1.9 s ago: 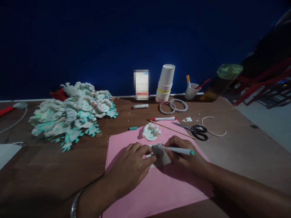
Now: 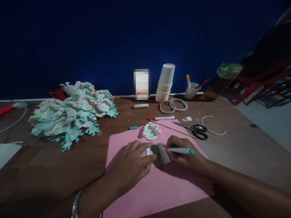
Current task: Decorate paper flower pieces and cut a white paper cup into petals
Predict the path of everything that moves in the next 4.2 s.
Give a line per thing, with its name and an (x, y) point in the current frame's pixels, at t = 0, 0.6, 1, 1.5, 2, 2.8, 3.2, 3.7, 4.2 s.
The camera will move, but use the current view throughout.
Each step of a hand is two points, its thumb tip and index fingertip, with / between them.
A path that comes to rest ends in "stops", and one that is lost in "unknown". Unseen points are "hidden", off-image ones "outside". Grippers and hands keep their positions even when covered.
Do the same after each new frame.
right hand: (167, 152)/(168, 152) (167, 147)/(170, 150) (167, 150)/(169, 152) (167, 150)/(169, 152) (167, 152)/(169, 153) (169, 154)/(170, 154) (169, 154)/(170, 154) (169, 155)/(171, 156) (170, 156)/(173, 157)

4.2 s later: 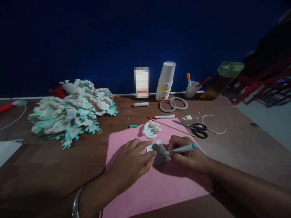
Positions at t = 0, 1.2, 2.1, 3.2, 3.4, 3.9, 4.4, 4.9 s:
white marker with green end: (183, 149) (189, 147) (174, 153) stops
left hand: (148, 159)/(155, 156) (147, 161)/(151, 159) (148, 162)/(149, 154) stops
right hand: (170, 154)/(173, 155) (176, 146)/(175, 148) (162, 152)/(162, 153) stops

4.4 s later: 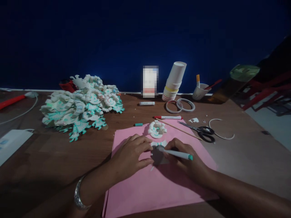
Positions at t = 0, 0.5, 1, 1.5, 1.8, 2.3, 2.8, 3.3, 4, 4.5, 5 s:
right hand: (166, 153)/(168, 154) (167, 153)/(169, 154) (166, 153)/(168, 154) (166, 154)/(168, 155) (166, 154)/(168, 156) (166, 154)/(169, 156) (166, 152)/(168, 154) (167, 155)/(169, 156) (165, 155)/(169, 157) (166, 156)/(169, 159) (165, 157)/(170, 160)

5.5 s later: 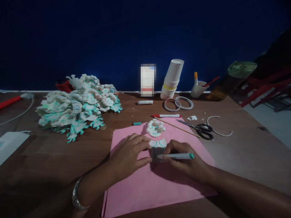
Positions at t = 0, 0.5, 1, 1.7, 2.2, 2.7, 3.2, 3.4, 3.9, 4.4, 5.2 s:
white marker with green end: (177, 156) (179, 155) (183, 154) (186, 150) (187, 149) (187, 148) (188, 148) (188, 148) (188, 149) (189, 150) (190, 147)
left hand: (151, 160)/(152, 151) (151, 159)/(152, 151) (151, 159)/(157, 150) (148, 158)/(159, 151) (149, 158)/(159, 152) (148, 158)/(159, 152) (156, 162)/(159, 153) (156, 162)/(159, 152) (156, 162)/(159, 151) stops
right hand: (164, 157)/(169, 159) (167, 158)/(172, 160) (171, 158)/(174, 158) (173, 156)/(178, 155) (173, 154)/(177, 154) (173, 153)/(177, 154) (175, 152)/(179, 153) (175, 152)/(179, 153) (176, 153)/(179, 155) (176, 154)/(179, 155) (174, 151)/(181, 153)

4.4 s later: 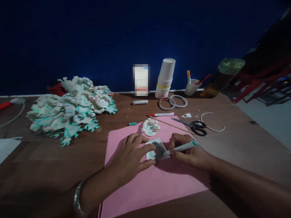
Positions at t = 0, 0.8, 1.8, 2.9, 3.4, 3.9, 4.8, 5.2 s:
white marker with green end: (183, 147) (183, 145) (181, 146) (183, 148) (184, 142) (184, 146) (184, 140) (181, 142)
right hand: (170, 152)/(174, 153) (168, 150)/(176, 151) (167, 147)/(166, 147) (170, 153)/(172, 155) (171, 143)/(172, 147) (170, 150)/(173, 153) (171, 141)/(173, 146) (168, 141)/(170, 146)

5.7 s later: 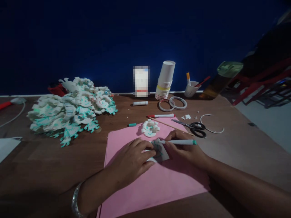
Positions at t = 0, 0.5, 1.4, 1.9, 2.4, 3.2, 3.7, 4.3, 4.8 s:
white marker with green end: (180, 142) (178, 143) (178, 144) (177, 144) (181, 149) (178, 149) (178, 150) (177, 151) (173, 149)
left hand: (153, 162)/(157, 155) (154, 162)/(157, 156) (154, 162)/(157, 156) (154, 162)/(157, 156) (154, 163)/(155, 155) (150, 161)/(155, 154) (151, 161)/(153, 147) (150, 161)/(153, 147) (148, 160)/(151, 143)
right hand: (166, 141)/(167, 144) (165, 144)/(167, 146) (166, 147)/(166, 147) (165, 147)/(166, 147) (166, 148)/(167, 149) (164, 148)/(165, 149) (163, 150)/(164, 151) (162, 152)/(164, 154) (160, 150)/(161, 151)

